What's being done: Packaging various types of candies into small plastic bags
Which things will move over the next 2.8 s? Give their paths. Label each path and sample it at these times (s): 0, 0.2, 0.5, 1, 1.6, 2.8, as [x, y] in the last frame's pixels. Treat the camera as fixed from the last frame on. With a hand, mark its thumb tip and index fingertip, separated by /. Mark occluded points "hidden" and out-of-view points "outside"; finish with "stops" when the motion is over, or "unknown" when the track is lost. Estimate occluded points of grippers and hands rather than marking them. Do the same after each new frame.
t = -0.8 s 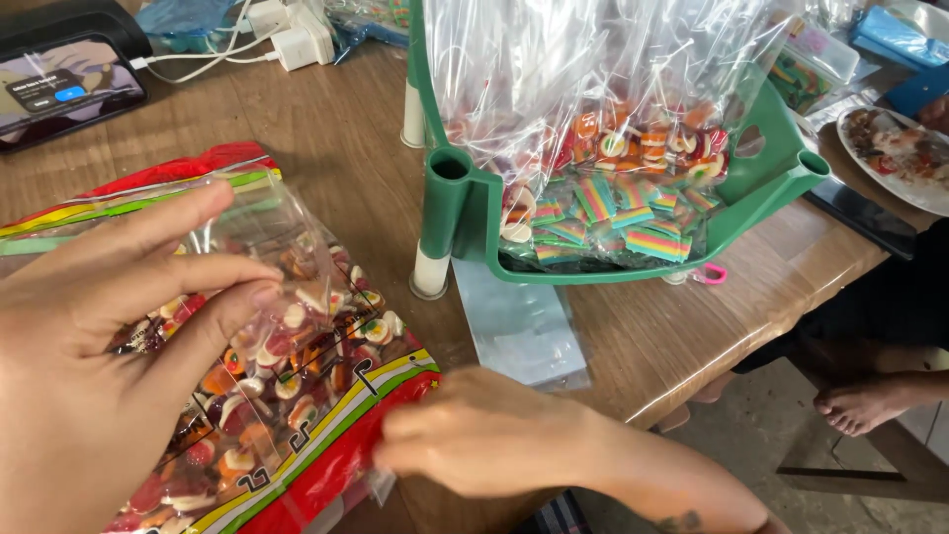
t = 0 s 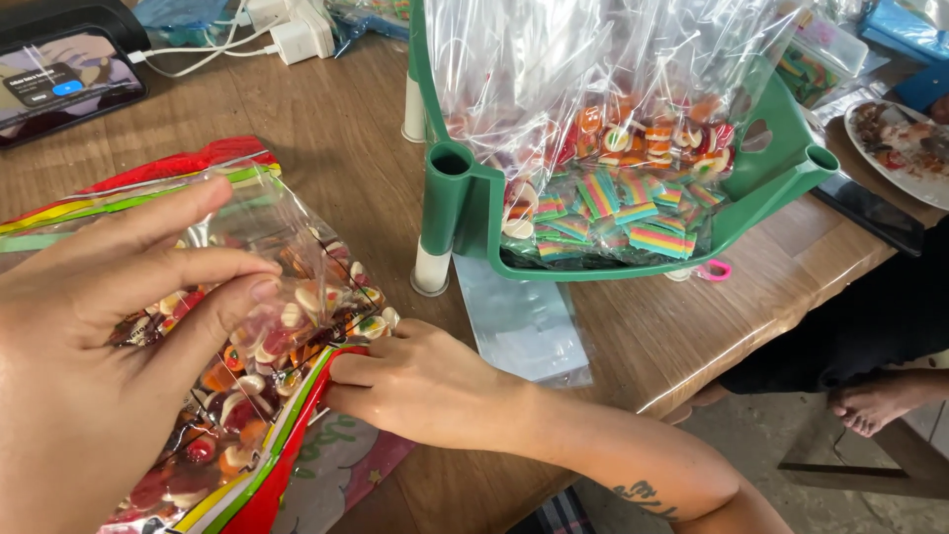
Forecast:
bunch of lollipops with white sticks: hidden hidden hidden [373, 443] [324, 253] [383, 292]
left hand: [250, 267]/[259, 259] [250, 269]/[260, 257] [254, 270]/[266, 259] [264, 268]/[269, 259] stops
right hand: [347, 384]/[348, 397] [346, 385]/[352, 398] [348, 389]/[355, 404] [408, 395]/[395, 406] [384, 255]/[357, 229] [446, 261]/[419, 248]

